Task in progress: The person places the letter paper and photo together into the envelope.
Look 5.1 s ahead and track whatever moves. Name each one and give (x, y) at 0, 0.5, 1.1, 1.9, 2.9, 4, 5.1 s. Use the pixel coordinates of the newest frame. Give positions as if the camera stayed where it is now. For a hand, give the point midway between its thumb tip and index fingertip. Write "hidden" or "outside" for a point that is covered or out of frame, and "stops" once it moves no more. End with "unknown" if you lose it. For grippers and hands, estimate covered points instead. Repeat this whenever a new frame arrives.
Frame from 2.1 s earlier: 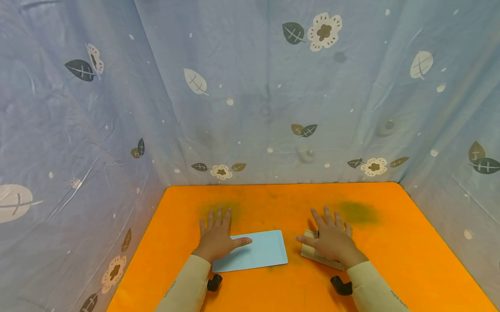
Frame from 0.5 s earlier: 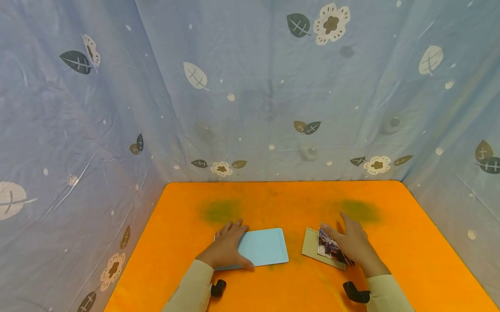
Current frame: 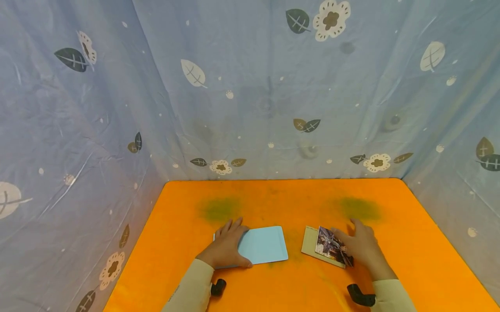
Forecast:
printed photo: (334, 245) (334, 246) (333, 246) (332, 245) (322, 233) (309, 238) (300, 245)
right hand: (345, 223) (349, 230) (352, 234) (349, 235) (342, 233) (328, 234) (318, 237)

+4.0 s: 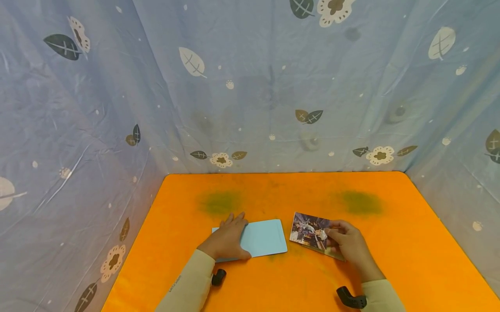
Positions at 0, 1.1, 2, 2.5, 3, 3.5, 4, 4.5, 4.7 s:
printed photo: (310, 232) (301, 239) (294, 239) (289, 235) (288, 236) (286, 237) stops
right hand: (329, 228) (319, 232) (310, 231) (305, 233) (306, 233) (305, 232) (302, 235) (298, 236) (297, 237)

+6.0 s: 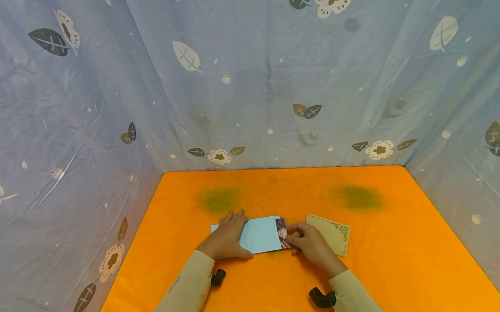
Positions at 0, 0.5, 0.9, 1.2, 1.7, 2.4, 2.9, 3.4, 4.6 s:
right hand: (289, 236) (287, 237) (284, 236) (282, 239) (282, 244) (285, 237) (296, 232) (306, 228) (329, 218)

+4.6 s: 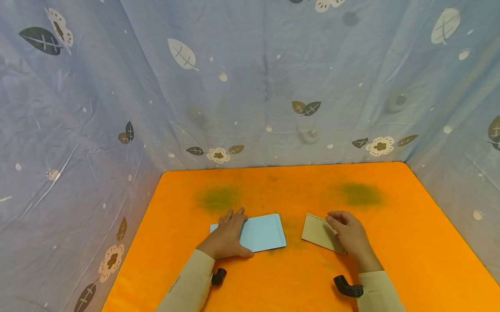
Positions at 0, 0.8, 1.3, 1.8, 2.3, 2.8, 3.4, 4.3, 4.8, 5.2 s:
tan letter paper: (326, 233) (326, 233) (326, 233) (325, 234) (321, 233) (318, 234) (317, 239) (323, 230) stops
right hand: (329, 216) (344, 213) (358, 214) (353, 215) (351, 214) (343, 221) (337, 233) (342, 226) stops

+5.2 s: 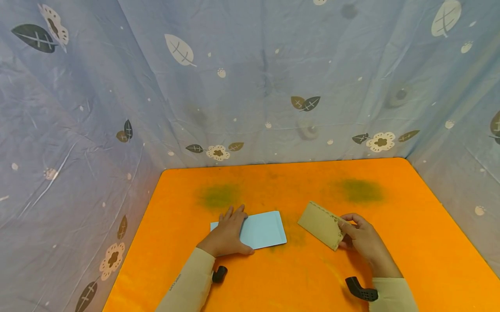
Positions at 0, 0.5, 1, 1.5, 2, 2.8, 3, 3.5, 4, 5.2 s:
tan letter paper: (322, 225) (321, 221) (315, 222) (308, 222) (303, 225) (301, 227) (301, 226) (299, 230) (297, 230) (295, 228)
right hand: (340, 223) (337, 225) (332, 221) (326, 220) (322, 221) (318, 223) (319, 223) (317, 225) (316, 223) (315, 228)

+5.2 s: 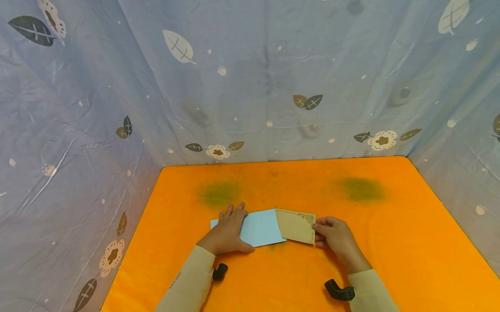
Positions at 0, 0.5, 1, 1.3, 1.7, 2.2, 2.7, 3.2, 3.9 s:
tan letter paper: (295, 226) (296, 228) (293, 226) (291, 225) (287, 226) (283, 226) stops
right hand: (315, 226) (315, 226) (312, 222) (310, 221) (306, 221) (301, 222) (297, 222) (293, 222) (288, 223)

